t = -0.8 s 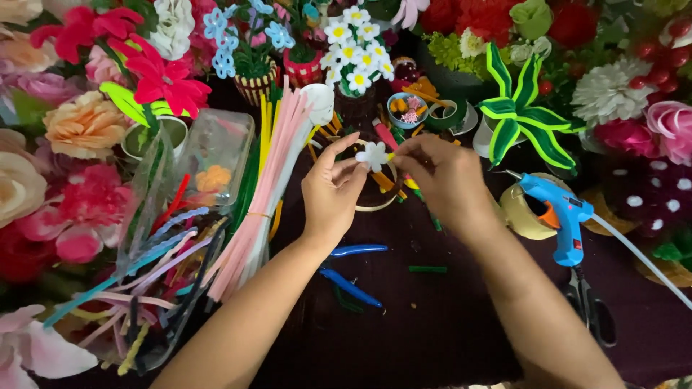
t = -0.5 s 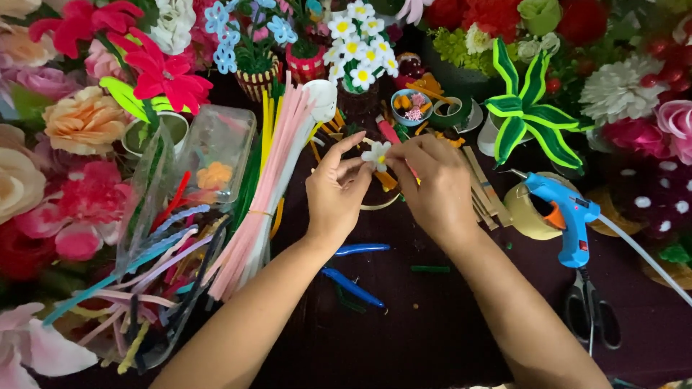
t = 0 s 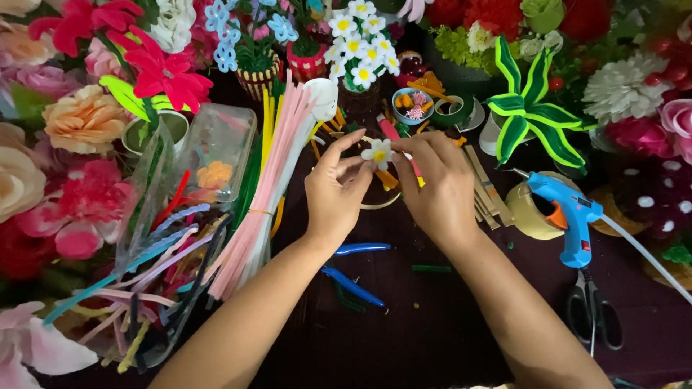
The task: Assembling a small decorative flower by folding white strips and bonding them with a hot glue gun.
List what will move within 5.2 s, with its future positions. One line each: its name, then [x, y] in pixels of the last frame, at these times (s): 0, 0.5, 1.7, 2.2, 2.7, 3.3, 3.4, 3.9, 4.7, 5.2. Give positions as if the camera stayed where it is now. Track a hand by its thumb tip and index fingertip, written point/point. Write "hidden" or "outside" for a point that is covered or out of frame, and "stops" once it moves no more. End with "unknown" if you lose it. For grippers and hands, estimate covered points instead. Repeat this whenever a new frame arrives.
small white daisy with yellow center: [378, 155] [380, 152] [382, 151] [383, 155] [383, 158] [424, 129] [433, 125] [425, 133] [420, 110] [406, 110]
brown fuzzy headband: hidden hidden hidden hidden hidden [410, 166] [412, 157] [393, 102] [380, 105] [387, 136]
left hand: [370, 164]/[363, 128] [371, 168]/[366, 131] [377, 167]/[368, 128] [393, 167]/[384, 146] [386, 165]/[383, 153] [391, 199]/[387, 188] [394, 191]/[385, 175] [384, 158]/[383, 147] [369, 164]/[382, 155] [373, 174]/[390, 166]
right hand: [396, 151]/[393, 146] [392, 154]/[392, 155] [394, 157]/[388, 153] [385, 155]/[385, 146] [393, 154]/[390, 152] [440, 129]/[436, 130] [451, 126]/[447, 129] [445, 135]/[435, 135] [441, 110]/[434, 110] [427, 117]/[421, 118]

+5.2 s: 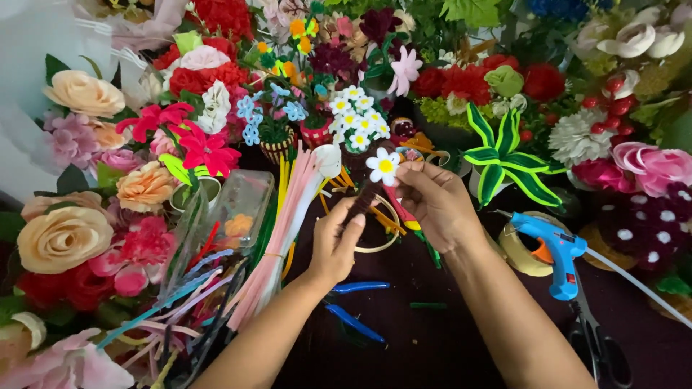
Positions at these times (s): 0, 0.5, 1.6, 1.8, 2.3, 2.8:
small white daisy with yellow center: [384, 165] [424, 142] [405, 153] [414, 148] [374, 227] [407, 162]
brown fuzzy headband: [371, 186] [361, 155] [359, 149] [349, 133] [319, 121] [374, 178]
left hand: [361, 216]/[375, 210] [319, 187]/[336, 188] [313, 174]/[330, 169] [292, 177]/[311, 171] [265, 174]/[278, 188] [340, 190]/[348, 193]
right hand: [400, 170]/[397, 171] [446, 153]/[438, 149] [419, 165]/[407, 166] [429, 156]/[416, 157] [384, 217]/[355, 208] [423, 161]/[404, 161]

